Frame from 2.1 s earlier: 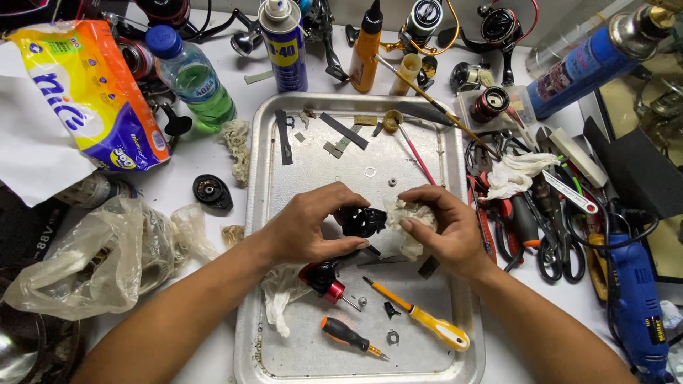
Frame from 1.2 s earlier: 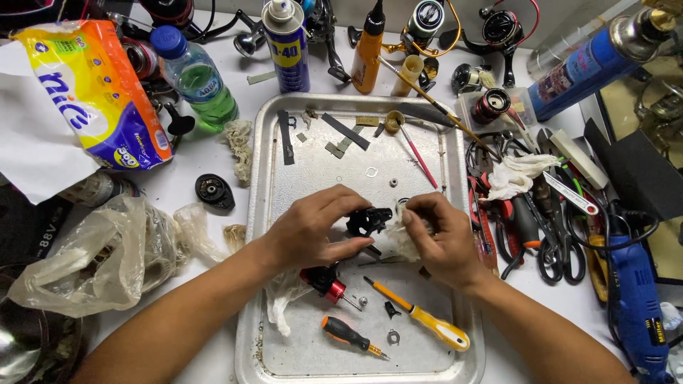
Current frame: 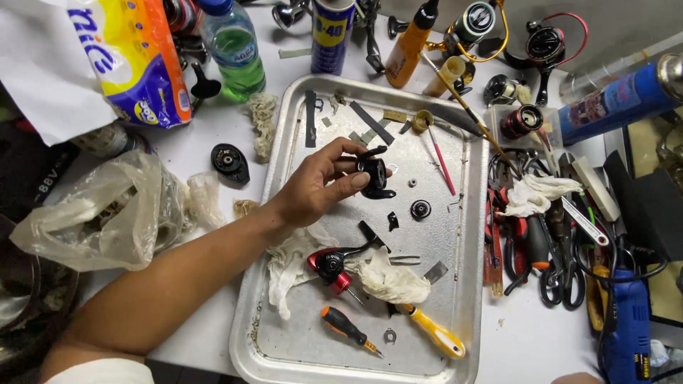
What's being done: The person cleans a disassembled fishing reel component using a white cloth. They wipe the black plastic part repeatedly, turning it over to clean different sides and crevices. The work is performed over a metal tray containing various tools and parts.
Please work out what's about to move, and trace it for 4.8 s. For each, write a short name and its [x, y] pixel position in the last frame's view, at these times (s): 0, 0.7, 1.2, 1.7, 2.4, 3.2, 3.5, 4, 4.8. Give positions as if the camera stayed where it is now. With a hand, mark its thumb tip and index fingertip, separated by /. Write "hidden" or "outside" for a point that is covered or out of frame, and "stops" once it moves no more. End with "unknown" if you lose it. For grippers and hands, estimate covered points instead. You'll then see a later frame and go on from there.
black plastic reel rotor: [372, 174] [370, 175] [371, 176] [373, 183] [378, 201] [383, 193] [384, 196] stops
stained white wiping cloth: [392, 281] [392, 281] [392, 281] [392, 281] [374, 278] [409, 200] [459, 204] [409, 229] [405, 215]
left hand: [365, 180]/[371, 159] [363, 183]/[373, 162] [362, 184]/[373, 162] [362, 190]/[376, 166] [358, 206]/[376, 182] [372, 209]/[381, 178] [373, 216]/[386, 179] [383, 217]/[395, 180] [388, 226]/[392, 170]

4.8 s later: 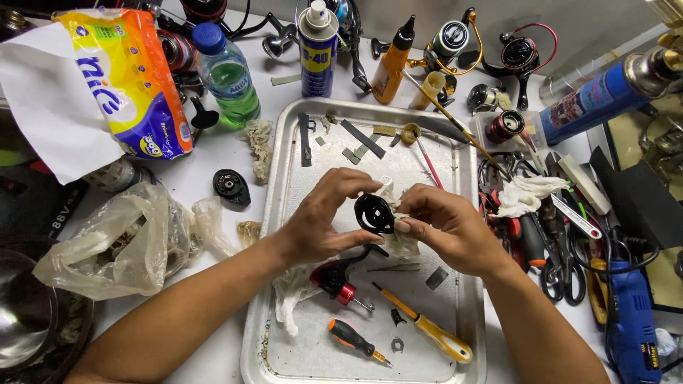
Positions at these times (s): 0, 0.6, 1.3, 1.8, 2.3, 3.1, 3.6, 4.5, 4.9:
black plastic reel rotor: [375, 213] [370, 195] [379, 209] [368, 207] [364, 201] [374, 219] [372, 214] [368, 248] [357, 231]
stained white wiping cloth: [397, 226] [393, 215] [453, 193] [394, 200] [435, 201] [403, 250] [393, 230] [379, 238] [376, 189]
left hand: [381, 237]/[379, 185] [374, 216]/[382, 169] [376, 237]/[390, 183] [369, 234]/[379, 186] [351, 220]/[374, 178] [369, 239]/[384, 198] [373, 238]/[388, 193] [384, 259]/[400, 234] [371, 213]/[387, 222]
right hand: [398, 223]/[395, 218] [394, 218]/[390, 213] [477, 164]/[471, 162] [388, 216]/[379, 199] [448, 180]/[444, 173] [394, 226]/[390, 226] [389, 221]/[383, 208] [389, 239]/[379, 231] [404, 220]/[416, 185]

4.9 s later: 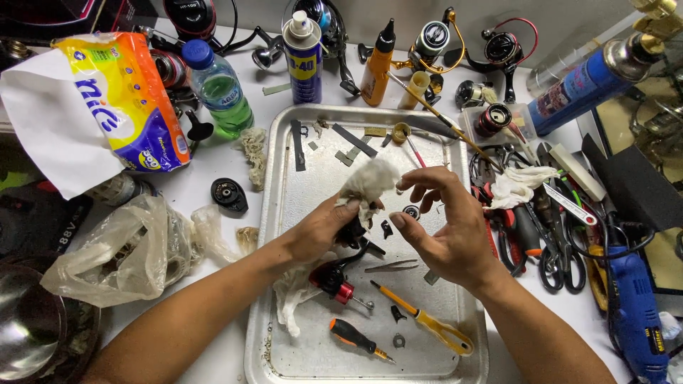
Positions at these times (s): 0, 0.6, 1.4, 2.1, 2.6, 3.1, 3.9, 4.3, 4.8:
stained white wiping cloth: [367, 187] [349, 191] [345, 177] [335, 174] [344, 178] [339, 178] [349, 179] [344, 178] [351, 187]
left hand: [364, 210]/[381, 218] [357, 200]/[375, 224] [356, 201]/[367, 190] [354, 194]/[365, 192] [356, 208]/[364, 190] [360, 206]/[373, 195] [364, 200]/[368, 191] [350, 193]/[355, 189] [337, 198]/[353, 205]
right hand: [393, 214]/[403, 180] [378, 212]/[370, 211] [379, 216]/[385, 184] [387, 211]/[376, 208] [376, 208]/[378, 201] [378, 211]/[381, 207] [375, 221]/[384, 223] [378, 218]/[377, 216] [364, 227]/[362, 218]

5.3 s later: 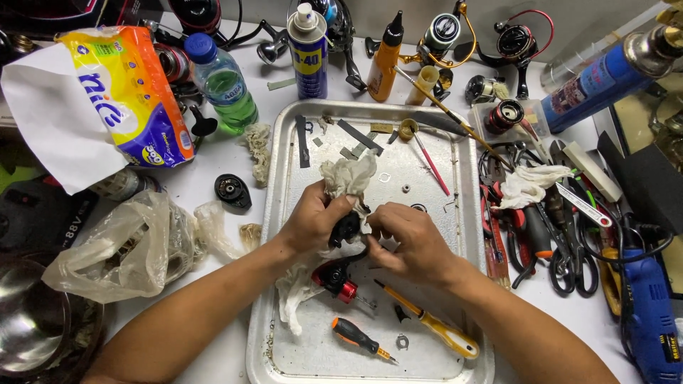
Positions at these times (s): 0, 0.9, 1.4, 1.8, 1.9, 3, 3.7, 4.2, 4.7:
black plastic reel rotor: [346, 226] [347, 227] [345, 216] [352, 230] [350, 227] [357, 233] stops
stained white wiping cloth: [350, 181] [353, 185] [458, 210] [361, 224] [358, 223] [392, 249] [355, 232] [365, 245] [384, 273]
left hand: [355, 193]/[361, 196] [352, 187]/[359, 201] [331, 172]/[362, 198] [351, 188]/[368, 207] [350, 183]/[367, 204] [360, 197]/[360, 222] [349, 180]/[365, 214] [356, 211]/[358, 224] [365, 248]/[361, 226]
right hand: [366, 238]/[366, 233] [372, 237]/[369, 239] [450, 203]/[461, 196] [368, 229]/[355, 229] [365, 232]/[351, 230] [365, 243]/[360, 237] [365, 238]/[357, 236] [363, 244]/[362, 240] [362, 251]/[362, 249]

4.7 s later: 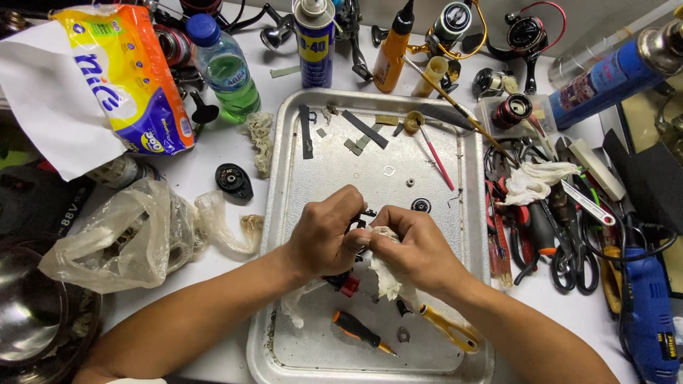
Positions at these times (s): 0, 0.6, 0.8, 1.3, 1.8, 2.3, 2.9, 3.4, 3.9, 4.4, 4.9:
black plastic reel rotor: [361, 226] [345, 201] [345, 202] [347, 192] [349, 182] [361, 182] [364, 186] [361, 191] [363, 193] [363, 195] [391, 238]
stained white wiping cloth: [388, 267] [396, 222] [396, 221] [401, 218] [402, 214] [400, 217] [405, 217] [404, 228] [402, 234] [401, 233] [412, 204]
left hand: [372, 241]/[366, 218] [326, 152]/[364, 180] [326, 152]/[362, 179] [338, 155]/[366, 168] [339, 153]/[359, 175] [354, 162]/[363, 177] [379, 203]/[371, 184] [379, 205]/[369, 182] [380, 206]/[369, 182] [378, 211]/[369, 179] [394, 254]/[402, 224]
right hand: [366, 244]/[366, 242] [383, 215]/[385, 208] [387, 212]/[391, 205] [395, 210]/[400, 201] [395, 205]/[398, 197] [394, 205]/[397, 198] [398, 200]/[397, 194] [394, 199]/[394, 193] [395, 200]/[395, 195] [398, 198]/[396, 193] [407, 185]/[410, 178]

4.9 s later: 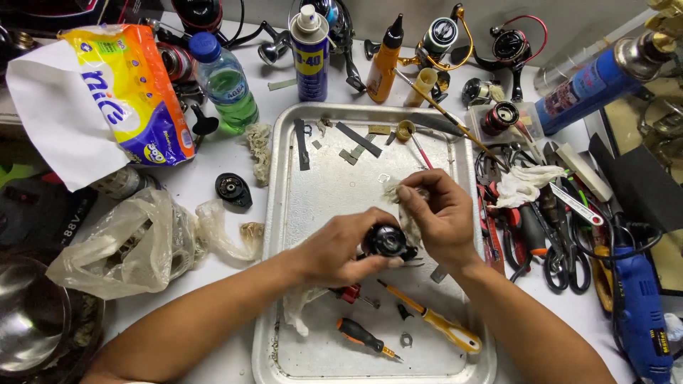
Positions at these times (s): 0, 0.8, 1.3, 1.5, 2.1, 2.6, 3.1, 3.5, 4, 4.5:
black plastic reel rotor: [387, 241] [366, 193] [367, 190] [364, 196] [363, 196] [369, 205] [361, 201] [363, 201] [362, 189] [365, 197]
stained white wiping cloth: [407, 208] [405, 209] [398, 209] [402, 210] [395, 214] [408, 222] [398, 215] [400, 219] [409, 208] [391, 232]
left hand: [390, 256]/[398, 227] [358, 188]/[372, 178] [366, 192]/[367, 180] [378, 207]/[375, 183] [382, 215]/[378, 181] [382, 223]/[377, 189] [379, 218]/[366, 180] [384, 227]/[373, 183] [375, 211]/[372, 177] [378, 220]/[368, 187]
right hand: [401, 189]/[404, 184] [403, 190]/[403, 179] [393, 210]/[400, 199] [391, 205]/[393, 198] [392, 210]/[390, 205] [397, 210]/[391, 202] [386, 223]/[380, 195] [381, 222]/[385, 194] [405, 189]/[401, 175] [375, 217]/[373, 209]

